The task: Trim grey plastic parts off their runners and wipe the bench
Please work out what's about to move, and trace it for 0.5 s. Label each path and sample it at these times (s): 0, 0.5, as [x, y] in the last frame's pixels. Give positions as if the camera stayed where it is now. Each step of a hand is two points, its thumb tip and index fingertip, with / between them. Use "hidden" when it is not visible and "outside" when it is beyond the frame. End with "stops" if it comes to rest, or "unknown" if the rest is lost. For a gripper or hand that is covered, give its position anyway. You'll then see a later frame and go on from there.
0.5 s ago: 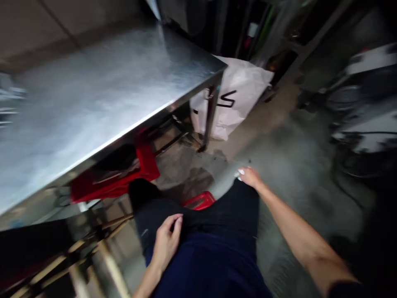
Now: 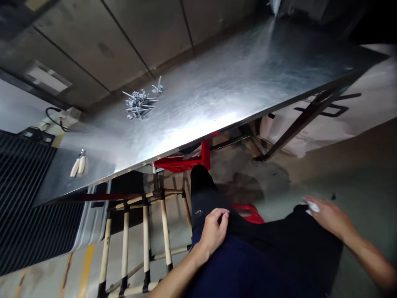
left hand: [227, 212]/[231, 213] [220, 208]/[224, 209]

